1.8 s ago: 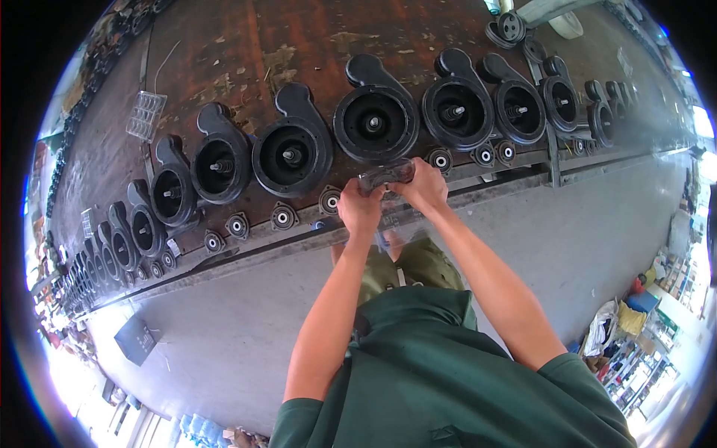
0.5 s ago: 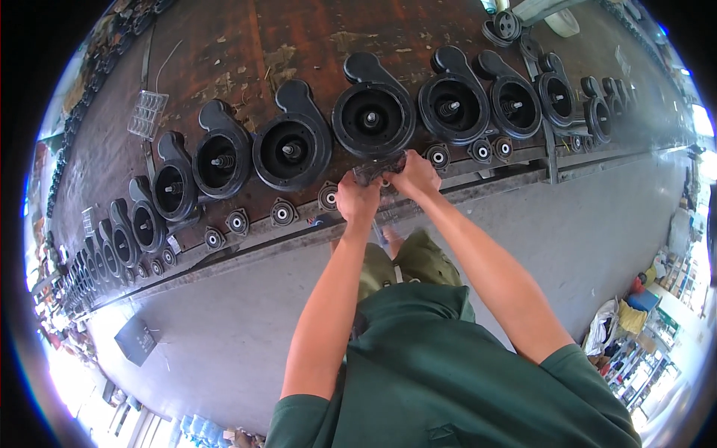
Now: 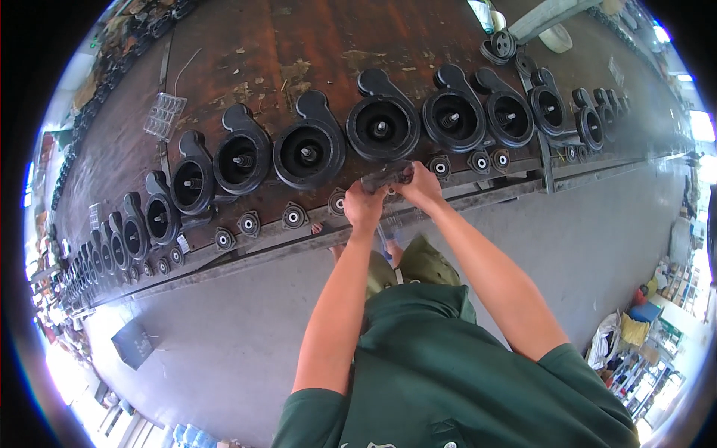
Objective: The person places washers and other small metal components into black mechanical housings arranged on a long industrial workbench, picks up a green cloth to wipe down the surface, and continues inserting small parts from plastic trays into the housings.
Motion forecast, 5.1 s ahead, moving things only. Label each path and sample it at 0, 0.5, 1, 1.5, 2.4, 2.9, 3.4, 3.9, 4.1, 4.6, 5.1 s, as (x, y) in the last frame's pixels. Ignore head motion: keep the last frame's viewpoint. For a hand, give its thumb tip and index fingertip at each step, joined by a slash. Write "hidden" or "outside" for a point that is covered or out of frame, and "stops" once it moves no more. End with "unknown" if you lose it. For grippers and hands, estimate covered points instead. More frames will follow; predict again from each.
clear plastic tray: (393, 202) (395, 205) (394, 204) (394, 201) (392, 205) (394, 204) (390, 209) (393, 206) (394, 210) (402, 211) (465, 221)
left hand: (382, 187)/(371, 185) (379, 193)/(369, 192) (381, 195)/(369, 193) (382, 189)/(372, 190) (385, 194)/(360, 190) (389, 192)/(370, 193) (389, 190)/(367, 191) (390, 195)/(365, 193) (391, 195)/(367, 193) (384, 206)/(375, 207) (447, 209)/(441, 205)
right hand: (390, 186)/(409, 173) (393, 197)/(411, 183) (393, 198)/(410, 184) (394, 192)/(407, 181) (391, 191)/(409, 181) (396, 189)/(410, 182) (390, 191)/(410, 178) (394, 193)/(410, 180) (391, 196)/(409, 180) (404, 188)/(416, 181) (466, 187)/(468, 185)

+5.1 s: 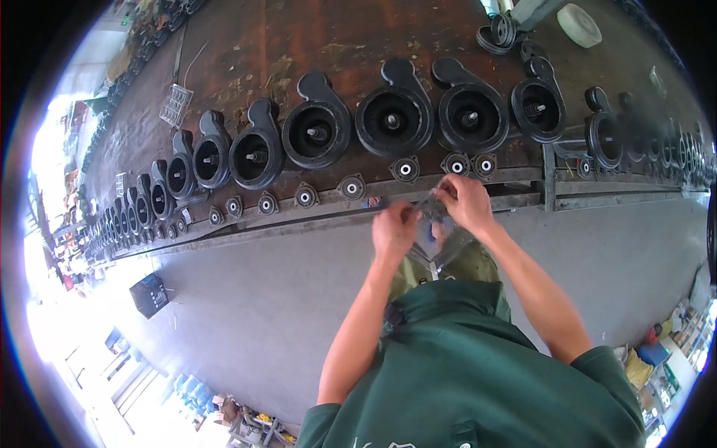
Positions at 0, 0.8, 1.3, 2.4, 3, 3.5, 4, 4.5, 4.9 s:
clear plastic tray: (431, 228) (417, 197) (419, 203) (418, 208) stops
left hand: (414, 213)/(410, 208) (399, 184)/(388, 176) (404, 189)/(391, 182) (400, 197)/(387, 187) (407, 191)/(390, 183) (405, 190)/(390, 182) (405, 189)/(391, 182) stops
right hand: (436, 192)/(441, 189) (419, 179)/(423, 165) (418, 186)/(427, 170) (419, 194)/(434, 179) (416, 191)/(426, 178) (415, 188)/(423, 181) (414, 185)/(420, 178) (411, 180)/(420, 173) (412, 180)/(417, 170)

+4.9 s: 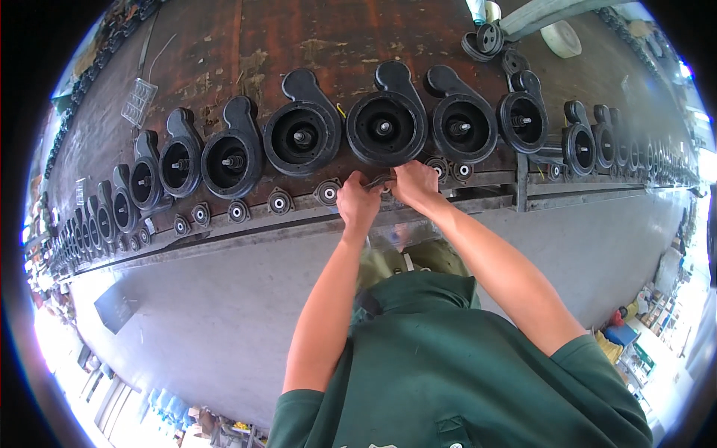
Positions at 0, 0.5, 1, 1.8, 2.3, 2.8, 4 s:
clear plastic tray: (394, 213) (396, 217) (440, 225) (438, 208) (436, 208) (435, 207) (432, 201)
left hand: (380, 187)/(365, 184) (375, 193)/(361, 189) (424, 200)/(414, 193) (417, 187)/(410, 179) (412, 185)/(406, 180) (418, 184)/(406, 186) (418, 180)/(407, 182)
right hand: (389, 183)/(394, 173) (394, 185)/(401, 177) (444, 196)/(451, 190) (433, 179)/(436, 180) (432, 178)/(433, 176) (432, 178)/(435, 176) (435, 172)/(431, 169)

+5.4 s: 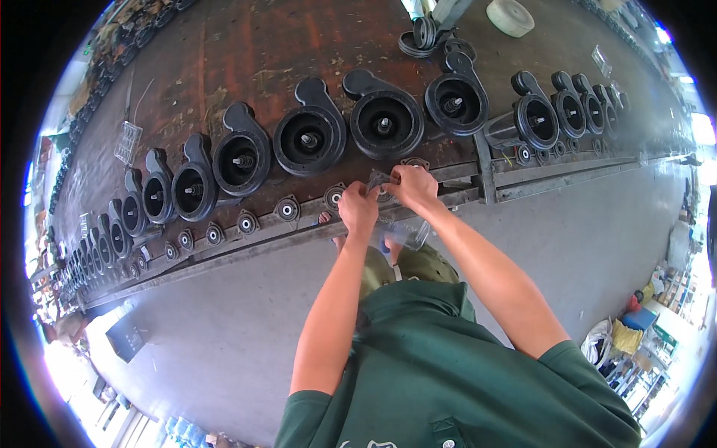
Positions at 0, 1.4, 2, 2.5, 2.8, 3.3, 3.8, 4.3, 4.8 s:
clear plastic tray: (394, 212) (384, 236) (390, 226) (392, 229) (392, 228) (388, 236) (395, 216) stops
left hand: (375, 189)/(365, 194) (361, 222)/(354, 220) (383, 227)/(380, 211) (386, 223)/(374, 193) (388, 224)/(375, 192) (378, 220)/(375, 213) (377, 197)/(367, 196) stops
right hand: (385, 187)/(396, 182) (400, 209)/(405, 197) (386, 195)/(390, 187) (387, 195)/(393, 189) (386, 195)/(393, 190) (390, 199)/(393, 185) (389, 191)/(399, 187) stops

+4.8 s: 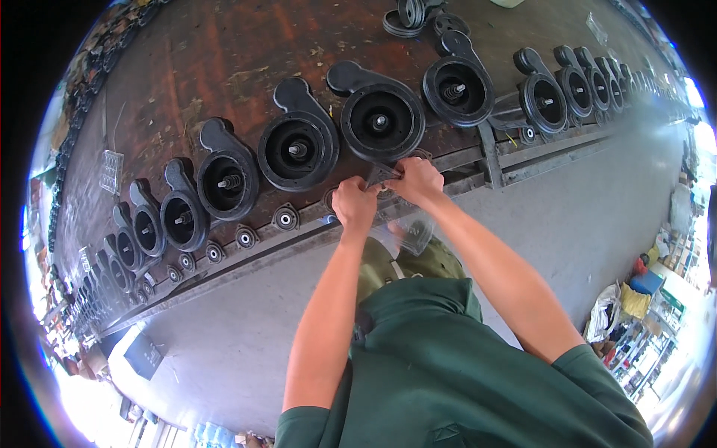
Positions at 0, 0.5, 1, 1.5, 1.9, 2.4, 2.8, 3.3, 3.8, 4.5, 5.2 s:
clear plastic tray: (395, 211) (394, 214) (393, 217) (397, 219) (439, 183) (440, 177) (440, 178) (434, 177) (433, 179) (432, 183) (502, 222)
left hand: (379, 188)/(365, 194) (379, 186)/(364, 192) (382, 191)/(367, 195) (382, 197)/(368, 199) (409, 169)/(395, 163) (416, 165)/(406, 162) (421, 166)/(405, 167) (414, 163)/(399, 163) (412, 162)/(398, 163) (413, 165)/(400, 168) (487, 201)/(482, 197)
right hand: (386, 186)/(399, 177) (386, 186)/(398, 176) (387, 190)/(398, 182) (394, 191)/(406, 185) (441, 161)/(449, 157) (432, 160)/(449, 142) (429, 163)/(447, 144) (425, 161)/(444, 142) (422, 159)/(441, 141) (423, 166)/(440, 146) (512, 196)/(521, 199)

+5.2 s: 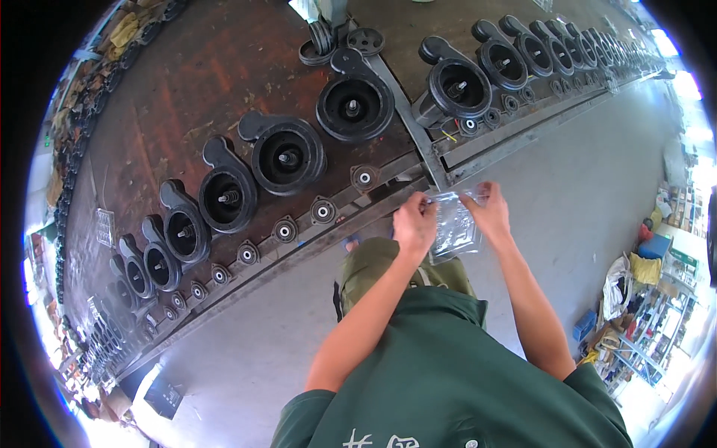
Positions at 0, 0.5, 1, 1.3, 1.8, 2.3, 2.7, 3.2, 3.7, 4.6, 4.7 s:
clear plastic tray: (454, 223) (493, 155) (486, 153) (484, 154) (483, 155) (483, 157) (481, 158) (540, 172) (542, 32) (535, 6) (535, 6)
left hand: (432, 204)/(427, 202) (462, 138)/(450, 135) (452, 140)/(441, 145) (447, 142)/(438, 153) (452, 144)/(438, 149) (457, 144)/(442, 149) (450, 140)/(438, 146) (480, 181)/(476, 180) (438, 29)/(435, 39) (555, 98)/(550, 102) (563, 109)/(557, 111)
right hand: (459, 194)/(472, 194) (478, 125)/(479, 125) (459, 131)/(462, 126) (459, 133)/(461, 126) (462, 135)/(462, 126) (462, 138)/(464, 128) (459, 136)/(460, 125) (518, 160)/(519, 142) (531, 142)/(537, 142) (588, 164)/(583, 165) (594, 157)/(587, 158)

